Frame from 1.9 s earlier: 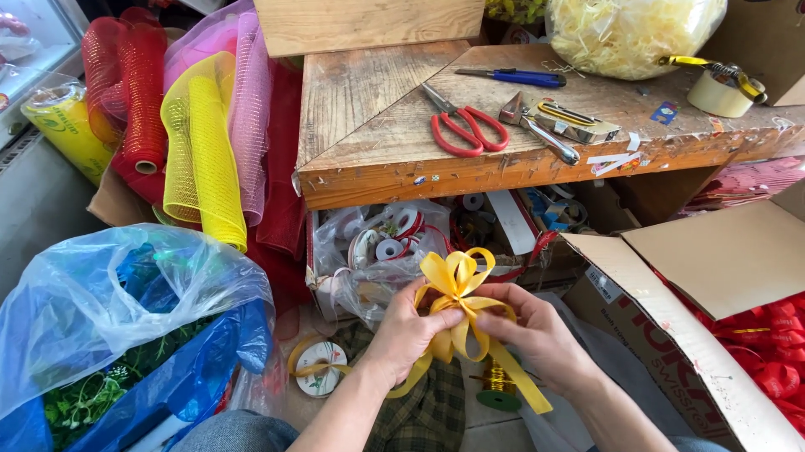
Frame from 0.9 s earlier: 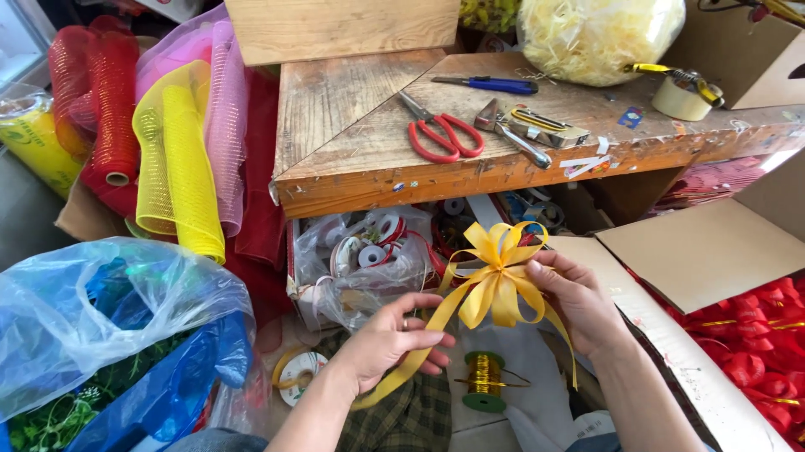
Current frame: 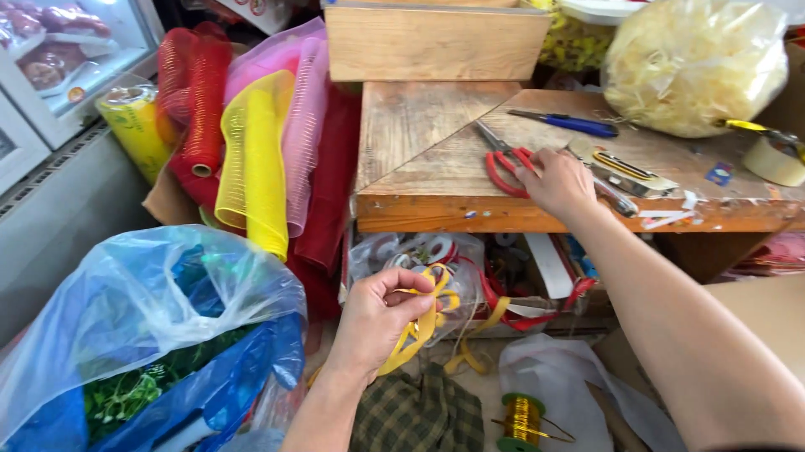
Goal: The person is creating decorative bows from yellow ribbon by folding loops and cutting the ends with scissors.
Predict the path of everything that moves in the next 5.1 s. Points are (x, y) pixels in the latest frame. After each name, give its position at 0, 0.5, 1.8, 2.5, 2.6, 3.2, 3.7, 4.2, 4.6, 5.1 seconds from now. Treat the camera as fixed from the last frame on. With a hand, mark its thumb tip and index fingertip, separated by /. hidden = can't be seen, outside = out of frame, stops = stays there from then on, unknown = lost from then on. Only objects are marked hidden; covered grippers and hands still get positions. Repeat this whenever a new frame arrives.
yellow ribbon bow: (423, 311) (415, 294) (452, 296) (455, 296) (455, 296) (423, 272) (449, 285) (445, 291) (427, 284) (378, 309)
red-handled scissors: (506, 161) (545, 229) (516, 398) (517, 398) (516, 398) (530, 394) (502, 379) (501, 381) (523, 372) (483, 170)
left hand: (435, 299)/(431, 292) (442, 318)/(447, 271) (477, 345)/(472, 272) (477, 346)/(473, 274) (478, 347)/(472, 274) (450, 296)/(432, 244) (479, 325)/(459, 267) (478, 329)/(460, 269) (429, 278)/(434, 259) (364, 243)/(380, 280)
right hand: (518, 167)/(533, 160) (561, 260)/(556, 220) (527, 414)/(494, 395) (535, 417)/(491, 393) (531, 413)/(495, 391) (586, 402)/(488, 395) (535, 382)/(502, 372) (527, 383)/(470, 378) (543, 380)/(496, 371) (470, 175)/(503, 167)

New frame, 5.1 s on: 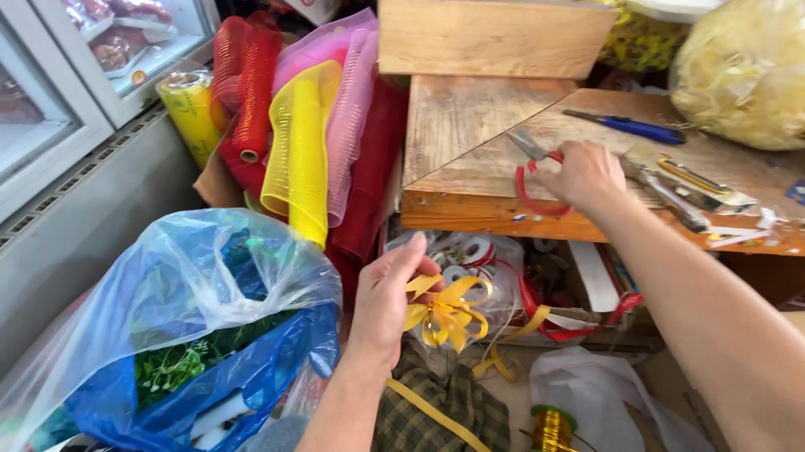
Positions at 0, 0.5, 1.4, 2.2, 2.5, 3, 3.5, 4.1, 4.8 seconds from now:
yellow ribbon bow: (443, 308) (542, 323) hidden outside stops
red-handled scissors: (538, 169) (554, 174) stops
long yellow ribbon: (438, 414) (438, 414) (445, 420) (707, 432) (710, 404) (706, 409) (637, 391) (648, 392) (620, 375)
left hand: (421, 237)/(435, 276) (495, 283)/(516, 294) (463, 260)/(473, 284) (626, 381)/(633, 371) (641, 420)/(630, 378) (630, 415)/(632, 382) (604, 388)/(606, 385) (604, 388)/(604, 386) (590, 368)/(590, 370)
right hand: (526, 174)/(561, 167) (549, 335)/(554, 327) (470, 444)/(474, 449) (700, 362)/(708, 348) (683, 373)/(680, 360) (698, 365)/(684, 350) outside outside (635, 388)/(627, 379)

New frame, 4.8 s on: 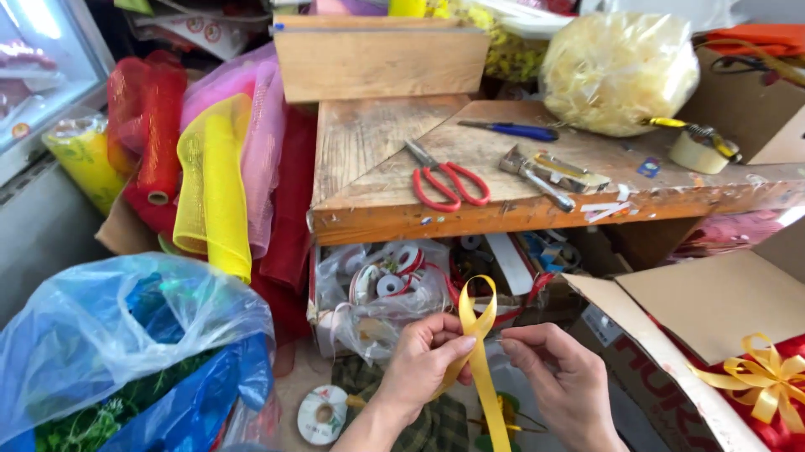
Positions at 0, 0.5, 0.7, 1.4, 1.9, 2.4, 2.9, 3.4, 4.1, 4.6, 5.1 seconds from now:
long yellow ribbon: (475, 334) (482, 343) (484, 342) (487, 337) (492, 339) (496, 336) (501, 341) (590, 315) (521, 359) (515, 363) (505, 364)
left hand: (475, 338)/(477, 340) (484, 345)/(487, 344) (484, 346)/(489, 349) (479, 340)/(483, 322) (486, 339)/(477, 319) (488, 339)/(471, 311) (494, 342)/(473, 311) (478, 377)/(488, 360) (494, 368)/(498, 352) (495, 372)/(497, 344) (495, 374)/(500, 340)
right hand: (508, 346)/(503, 340) (504, 356)/(503, 345) (492, 361)/(490, 351) (510, 348)/(502, 338) (506, 351)/(500, 344) (511, 349)/(492, 338) (505, 351)/(487, 336) (602, 306)/(595, 296) (525, 356)/(510, 349) (519, 358)/(501, 348) (505, 360)/(494, 353)

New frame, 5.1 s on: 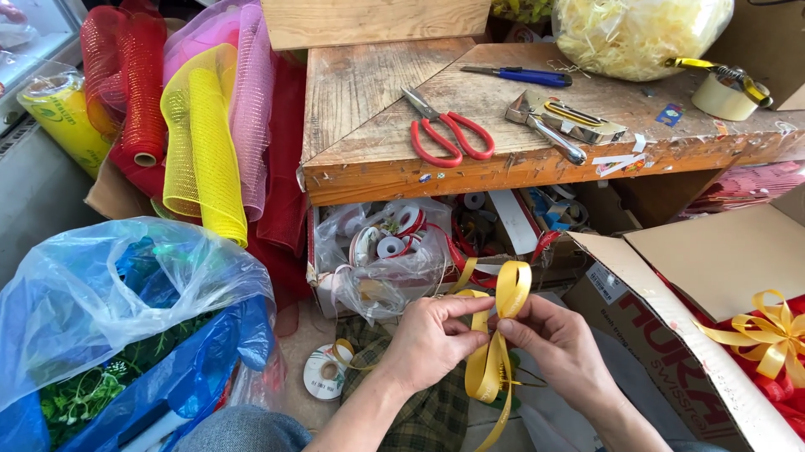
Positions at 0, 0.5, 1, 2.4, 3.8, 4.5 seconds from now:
long yellow ribbon: (501, 326) (510, 327) (504, 331) (586, 334) (524, 317) (514, 316)
left hand: (490, 337)/(496, 302) (496, 337)/(504, 296) (502, 346)/(510, 302) (467, 301)/(467, 273) (506, 332)/(516, 284) (492, 331)/(515, 284)
right hand: (500, 323)/(490, 315) (513, 317)/(496, 305) (501, 326)/(481, 320) (585, 367)/(585, 352) (526, 321)/(505, 307) (506, 325)/(498, 308)

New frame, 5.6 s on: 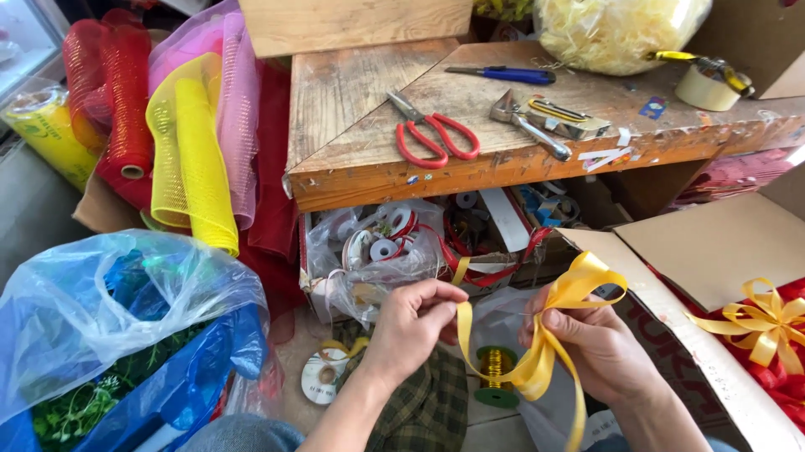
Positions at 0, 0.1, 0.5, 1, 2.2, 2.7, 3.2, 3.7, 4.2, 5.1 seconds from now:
long yellow ribbon: (548, 320) (534, 321) (512, 323) (508, 327) (567, 386) (686, 368) (557, 323) (526, 311) (523, 313) (507, 315)
left hand: (456, 306)/(471, 303) (461, 300)/(472, 301) (476, 335)/(482, 305) (477, 335)/(487, 301) (499, 333)/(504, 371) (450, 281)/(463, 280) (438, 315)/(439, 259) (474, 329)/(488, 302) (488, 334)/(495, 292) (488, 327)/(499, 294)
right hand: (545, 317)/(536, 311) (532, 318)/(524, 311) (513, 321)/(498, 313) (504, 321)/(492, 312) (569, 408)/(542, 406) (683, 387)/(660, 386) (558, 341)/(543, 332) (527, 318)/(506, 311) (522, 316)/(502, 308) (498, 321)/(490, 310)

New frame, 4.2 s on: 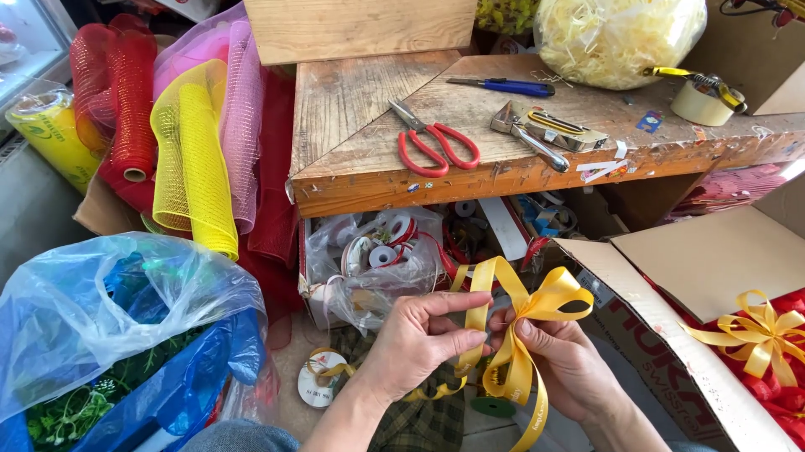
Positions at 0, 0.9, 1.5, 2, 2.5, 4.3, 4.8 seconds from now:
long yellow ribbon: (521, 320) (505, 323) (563, 301) (540, 322) (520, 330) hidden hidden
left hand: (486, 340)/(494, 299) (486, 334)/(497, 301) (483, 357)/(486, 285) (454, 313)/(472, 312) (475, 341)/(484, 317) unknown
right hand: (520, 324)/(500, 316) (496, 329)/(488, 318) (560, 289)/(553, 279) (536, 320)/(523, 316) (516, 327)/(502, 315) unknown

